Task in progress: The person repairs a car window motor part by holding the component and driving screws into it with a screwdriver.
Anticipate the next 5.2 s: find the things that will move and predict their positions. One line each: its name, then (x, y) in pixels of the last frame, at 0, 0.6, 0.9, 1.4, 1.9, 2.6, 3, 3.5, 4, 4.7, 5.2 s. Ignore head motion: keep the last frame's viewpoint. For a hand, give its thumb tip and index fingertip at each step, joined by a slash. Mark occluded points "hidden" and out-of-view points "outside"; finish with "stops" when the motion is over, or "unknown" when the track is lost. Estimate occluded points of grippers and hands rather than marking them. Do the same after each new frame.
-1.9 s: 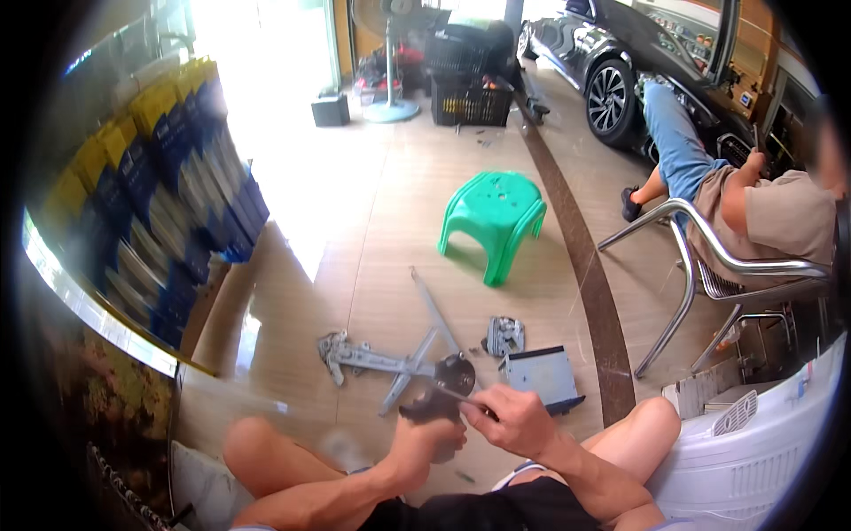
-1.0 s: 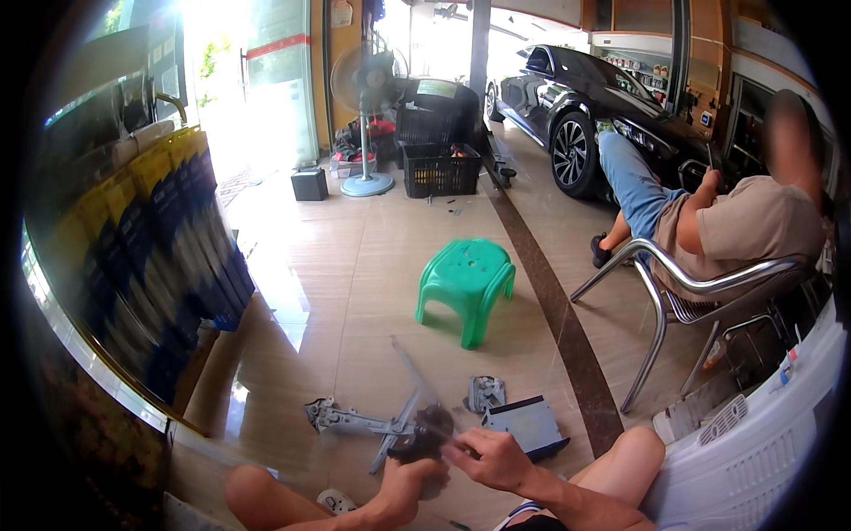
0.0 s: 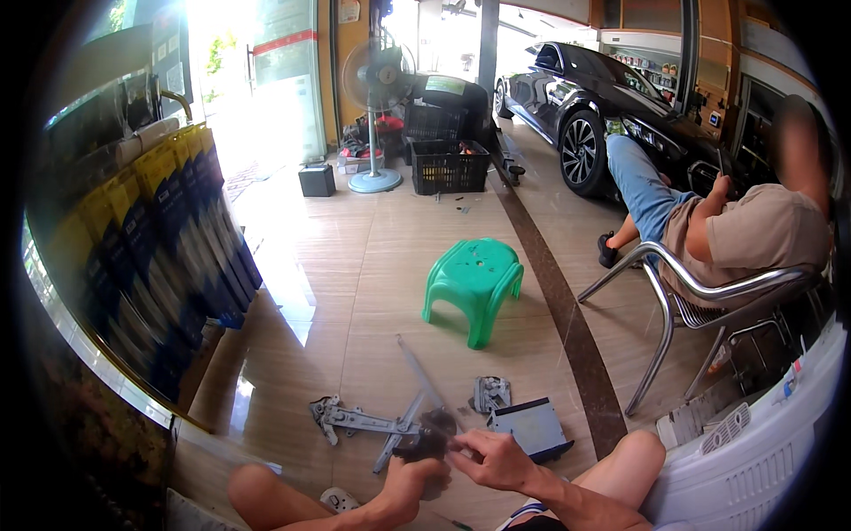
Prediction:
black car window motor: (428, 443) (428, 443) (431, 441) (443, 444) (438, 449) (436, 451) (432, 451) (431, 448) (433, 457) (433, 468) (435, 461)
red-handled screwdriver: (465, 450) (464, 449) (467, 447) (470, 438) (468, 441) (470, 444) (458, 444) (460, 445) (461, 455) (533, 401) (522, 412)
left hand: (442, 466)/(444, 459) (440, 463)/(443, 459) (443, 461)/(445, 458) (452, 462)/(452, 463) (450, 463)/(451, 468) (450, 468)/(449, 469) (445, 467)/(447, 470) (444, 470)/(445, 463) (445, 479)/(446, 472) (443, 485)/(446, 489) (446, 478)/(447, 481)
right hand: (449, 455)/(453, 445) (449, 454)/(451, 445) (451, 452)/(454, 444) (460, 454)/(465, 446) (458, 455)/(463, 451) (456, 456)/(461, 451) (450, 458)/(456, 453) (450, 459)/(455, 451) (451, 465)/(457, 460) (524, 412)/(526, 414) (516, 427)/(521, 420)

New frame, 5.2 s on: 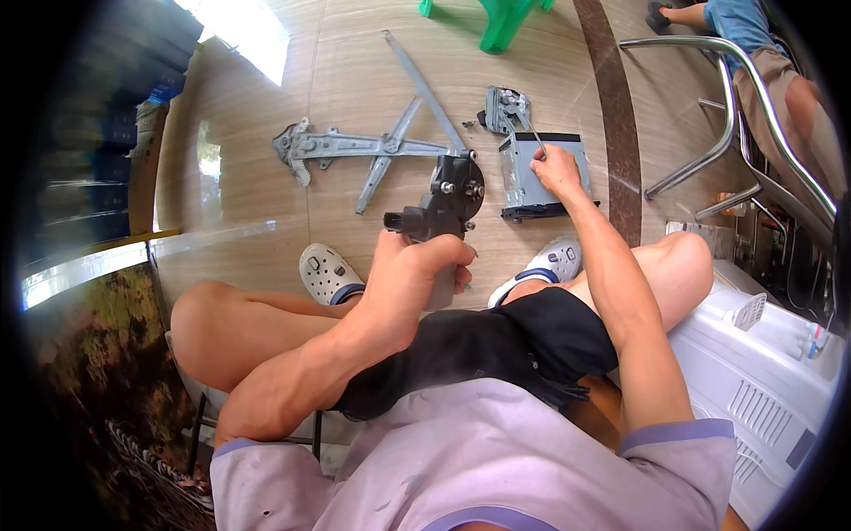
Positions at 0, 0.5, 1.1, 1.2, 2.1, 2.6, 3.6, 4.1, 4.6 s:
black car window motor: (448, 212) (452, 202) (452, 213) (455, 216) (463, 210) stops
red-handled screwdriver: (541, 146) (536, 127) (576, 136) (577, 140) (587, 154) (568, 155) stops
small silver screw: (447, 187) (446, 177) (445, 190) (450, 194) (477, 204) (481, 206) stops
small silver screw: (469, 226) (480, 220) (479, 230) (482, 235) (488, 234) stops
left hand: (465, 245)/(465, 248) (465, 238)/(470, 244) (465, 250)/(472, 253) (468, 255)/(473, 255) (484, 265)/(475, 237) (481, 264)/(474, 243) (482, 261)/(476, 235) stops
right hand: (532, 163)/(537, 155) (527, 139)/(532, 135) (513, 158)/(513, 140) (511, 163)/(513, 145) (517, 174)/(524, 153) (515, 172)/(526, 161) (519, 168)/(529, 161) (520, 171)/(530, 161) (519, 176)/(528, 158)

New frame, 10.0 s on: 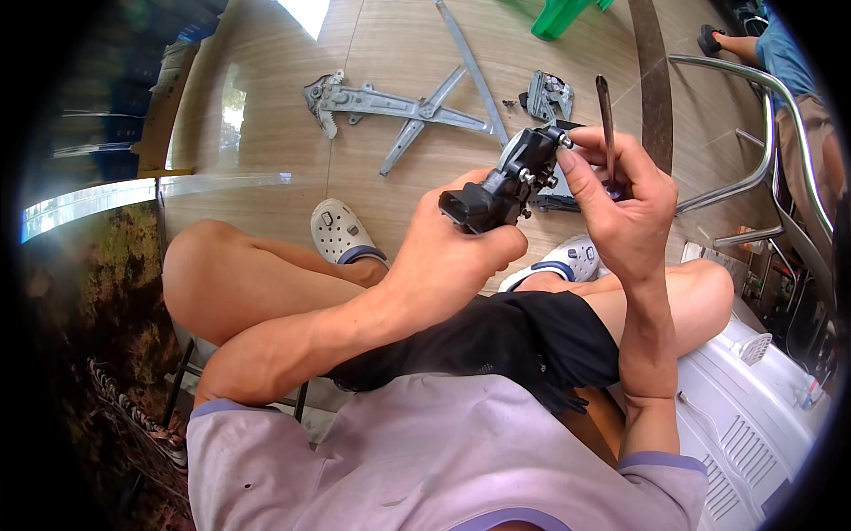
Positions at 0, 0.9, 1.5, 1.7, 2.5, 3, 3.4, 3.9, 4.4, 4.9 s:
red-handled screwdriver: (610, 146) (582, 189) (579, 194) (578, 193) (577, 189) (577, 198) (573, 196) (568, 195) (563, 198) (553, 193)
small silver screw: (528, 177) (530, 178) (531, 178) (533, 177) (533, 178) (534, 178) (534, 179) (533, 177) (527, 178) (515, 153)
left hand: (521, 239)/(512, 217) (518, 238)/(518, 213) (518, 235)/(512, 218) (517, 235)/(515, 215) (520, 231)/(516, 224) (518, 236)/(512, 234) (517, 240)/(514, 221) (516, 238)/(514, 222) stops
right hand: (564, 156)/(577, 133) (532, 191)/(547, 176) (539, 193)/(544, 168) (537, 191)/(545, 167) (535, 192)/(544, 169) (537, 191)/(544, 166) (533, 191)/(545, 169) (535, 192)/(544, 170) (537, 195)/(543, 173) (529, 192)/(537, 168)

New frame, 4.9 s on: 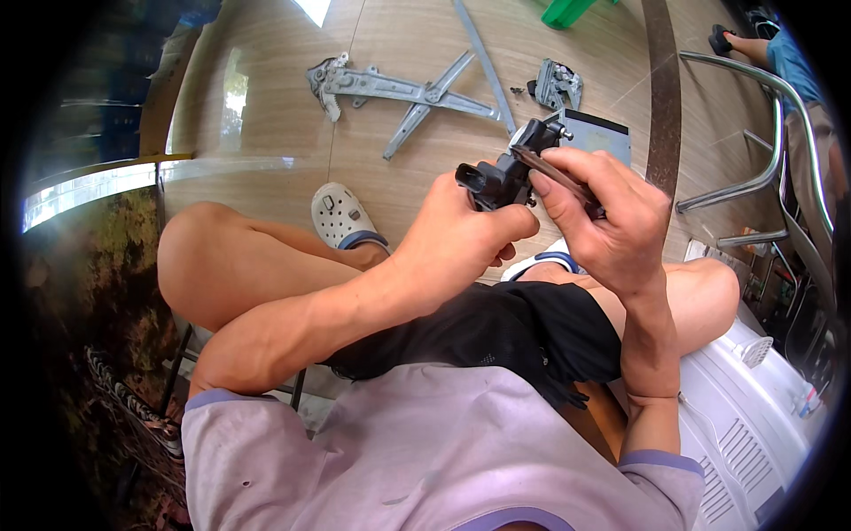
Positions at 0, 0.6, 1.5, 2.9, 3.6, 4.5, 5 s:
black car window motor: (511, 170) (498, 142) (389, 165) outside outside outside outside
red-handled screwdriver: (565, 181) (635, 129) (623, 127) (727, 34) hidden (740, 76) (732, 70)
small silver screw: (566, 134) (550, 91) hidden hidden outside outside outside
small silver screw: (526, 138) (514, 113) hidden hidden outside outside outside
small silver screw: (532, 202) (526, 161) hidden hidden outside outside outside
left hand: (529, 218)/(520, 216) (525, 170)/(518, 178) (415, 212)/(424, 227) outside/(413, 10) outside/(504, 20) outside/(522, 10) outside/(511, 15)
right hand: (540, 179)/(550, 154) (614, 133)/(616, 124) (630, 155)/(625, 117) (719, 37)/(714, 43) unknown

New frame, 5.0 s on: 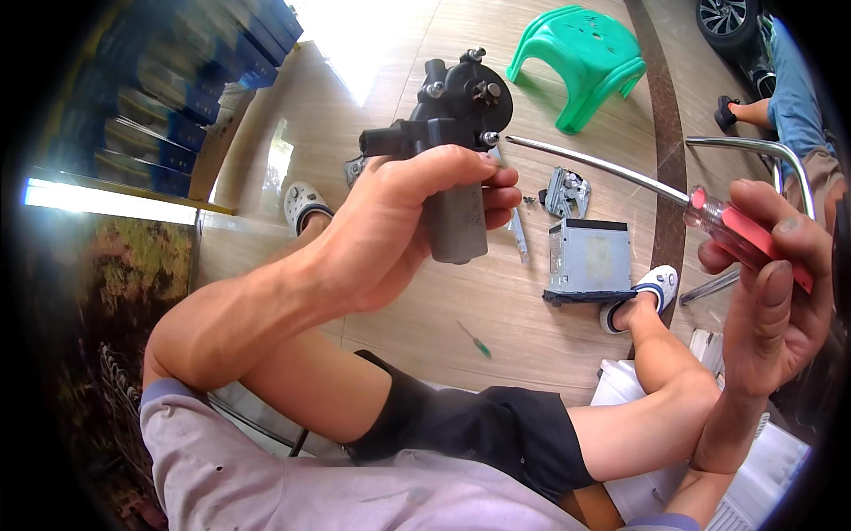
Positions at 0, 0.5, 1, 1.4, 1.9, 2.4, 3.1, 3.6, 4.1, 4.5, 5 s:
black car window motor: (455, 134) (464, 140) (466, 156) (470, 160) (476, 165) (478, 163) (475, 168) (481, 169) (488, 175) stops
red-handled screwdriver: (681, 198) (686, 210) (686, 210) (678, 209) (679, 214) (680, 219) (682, 223) (689, 220) stops
small silver screw: (477, 53) (492, 55) (502, 71) (501, 83) (509, 89) (513, 87) (510, 91) (517, 93) (526, 100) stops
small silver screw: (435, 89) (447, 91) (459, 109) (464, 114) (475, 120) (478, 118) (479, 124) (487, 125) (499, 133) stops
small silver screw: (491, 138) (500, 144) (504, 164) (504, 167) (510, 175) (512, 173) (510, 179) (517, 181) (526, 187) stops
left hand: (480, 150)/(497, 164) (491, 161)/(510, 172) (496, 185)/(509, 197) (500, 187)/(512, 201) (510, 199)/(517, 212) (512, 196)/(517, 205) (516, 208)/(519, 212) (525, 212)/(520, 215) (527, 224)/(523, 232) (527, 219)/(522, 229) (531, 219)/(526, 225)
right hand: (780, 294)/(775, 215) (788, 303)/(789, 236) (784, 262)/(776, 179) (743, 254)/(761, 176) (751, 247)/(753, 175) (751, 249)/(757, 168) (747, 263)/(761, 176) (756, 256)/(769, 166) (758, 256)/(771, 175) (762, 259)/(770, 170) (751, 259)/(768, 170)

